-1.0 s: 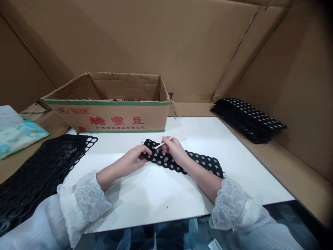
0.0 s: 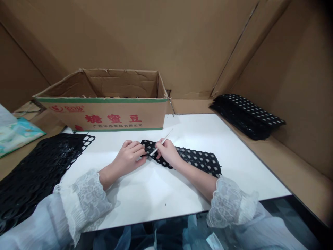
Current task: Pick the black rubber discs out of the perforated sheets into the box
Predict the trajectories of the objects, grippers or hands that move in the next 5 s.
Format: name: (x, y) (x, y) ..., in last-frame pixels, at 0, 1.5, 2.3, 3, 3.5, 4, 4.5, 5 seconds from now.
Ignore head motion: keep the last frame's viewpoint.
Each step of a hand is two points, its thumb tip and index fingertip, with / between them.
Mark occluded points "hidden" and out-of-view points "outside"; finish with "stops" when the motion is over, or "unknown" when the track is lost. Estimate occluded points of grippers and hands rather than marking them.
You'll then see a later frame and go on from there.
right hand: (157, 144)/(158, 147) (155, 142)/(156, 146) (153, 144)/(156, 148) (154, 140)/(155, 144) (153, 143)/(154, 147) (156, 142)/(157, 141) (155, 143)/(155, 142) (152, 146)/(151, 145)

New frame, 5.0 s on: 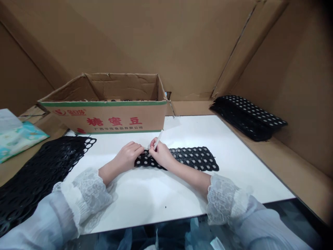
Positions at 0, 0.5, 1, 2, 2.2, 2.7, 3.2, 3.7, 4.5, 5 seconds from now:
black perforated rubber sheet: (176, 158) (176, 160) (175, 161) (172, 156) (170, 157) (170, 158) (168, 159) (169, 154) (167, 154) (164, 152)
white pen-shaped knife: (157, 142) (160, 146) (164, 150) (161, 153) (169, 145) (165, 151) (166, 152) (158, 155) (155, 160) (161, 154)
left hand: (140, 156)/(142, 156) (141, 153)/(145, 149) (141, 154)/(145, 150) (143, 149)/(139, 154) (141, 149)/(138, 153) (147, 154)/(142, 156) (146, 152)/(141, 158) (145, 151)/(141, 157) (145, 153)/(142, 158) (141, 150)/(139, 151)
right hand: (152, 148)/(152, 147) (153, 147)/(156, 148) (155, 149)/(156, 155) (151, 147)/(154, 153) (158, 145)/(160, 152) (155, 149)/(158, 156) (154, 150)/(157, 157) (150, 147)/(153, 152) (148, 152)/(150, 155) (150, 152)/(153, 158)

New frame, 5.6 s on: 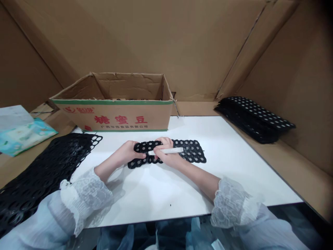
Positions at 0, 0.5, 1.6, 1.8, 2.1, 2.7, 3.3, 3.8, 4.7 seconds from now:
white pen-shaped knife: (166, 151) (159, 158) (160, 151) (158, 150) (155, 143) (156, 138) (153, 134) (156, 136) (156, 139)
left hand: (146, 156)/(146, 152) (144, 157)/(139, 158) (148, 151)/(148, 154) (145, 151)/(145, 150) (134, 157)/(144, 145) (136, 150)/(143, 150) (140, 152)/(139, 153) (140, 153)/(141, 151) (140, 155)/(138, 157)
right hand: (155, 149)/(156, 159) (150, 154)/(153, 159) (151, 149)/(153, 151) (149, 150)/(150, 149) (150, 144)/(151, 144) (152, 140)/(154, 138) (150, 140)/(150, 137) (151, 139)/(153, 136) (152, 143)/(154, 140)

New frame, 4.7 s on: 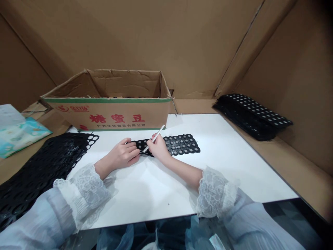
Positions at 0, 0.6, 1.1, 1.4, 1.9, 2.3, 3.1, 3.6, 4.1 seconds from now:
white pen-shaped knife: (154, 138) (150, 138) (153, 136) (150, 134) (147, 142) (141, 139) (145, 141) (144, 138) (145, 134)
left hand: (138, 154)/(136, 156) (137, 151)/(135, 155) (140, 150)/(140, 143) (142, 147)/(142, 149) (145, 149)/(143, 157) (141, 142)/(143, 136) (147, 137)/(156, 139) (146, 134)/(155, 134) (147, 129)/(155, 128)
right hand: (150, 142)/(152, 139) (146, 145)/(147, 142) (153, 131)/(153, 135) (149, 134)/(149, 137) (157, 134)/(154, 134) (146, 144)/(145, 148) (145, 143)/(140, 146) (143, 142)/(141, 146) (146, 136)/(141, 137)

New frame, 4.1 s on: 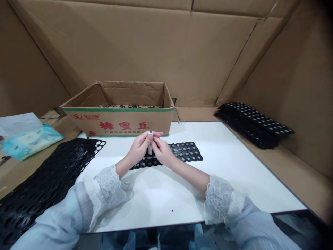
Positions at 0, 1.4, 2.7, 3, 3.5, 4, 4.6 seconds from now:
white pen-shaped knife: (150, 141) (150, 140) (152, 143) (151, 143) (169, 138) (166, 152) (162, 153)
left hand: (152, 136)/(160, 135) (153, 135)/(160, 132) (154, 140)/(161, 138) (153, 141)/(161, 139) (143, 143)/(146, 140) (141, 153)/(144, 149) (144, 150)/(148, 149)
right hand: (151, 142)/(146, 144) (150, 141)/(149, 145) (152, 147)/(152, 151) (151, 148)/(152, 153) (168, 136)/(166, 135) (158, 147)/(161, 153) (158, 152)/(166, 157)

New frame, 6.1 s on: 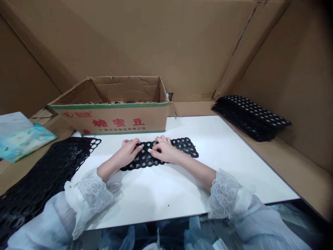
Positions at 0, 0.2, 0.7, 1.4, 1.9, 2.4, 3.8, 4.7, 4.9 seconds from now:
black perforated rubber sheet: (161, 152) (161, 153) (161, 152) (160, 151) (158, 152) (159, 152) (159, 151) (156, 151) (154, 151)
white pen-shaped knife: (156, 153) (154, 155) (154, 155) (156, 152) (153, 159) (153, 158) (152, 160) (155, 152) (157, 144)
left hand: (143, 146)/(140, 149) (143, 154)/(138, 154) (144, 153)/(139, 155) (142, 149)/(141, 147) (140, 160)/(135, 152) (142, 154)/(139, 159) (140, 158)/(136, 161) (138, 155)/(139, 153) (138, 154)/(138, 147)
right hand: (150, 150)/(157, 156) (150, 154)/(158, 158) (149, 155)/(156, 159) (151, 150)/(157, 154) (149, 159)/(158, 163) (148, 158)/(155, 162) (154, 161)/(156, 166) (155, 152)/(158, 159) (157, 145)/(158, 151)

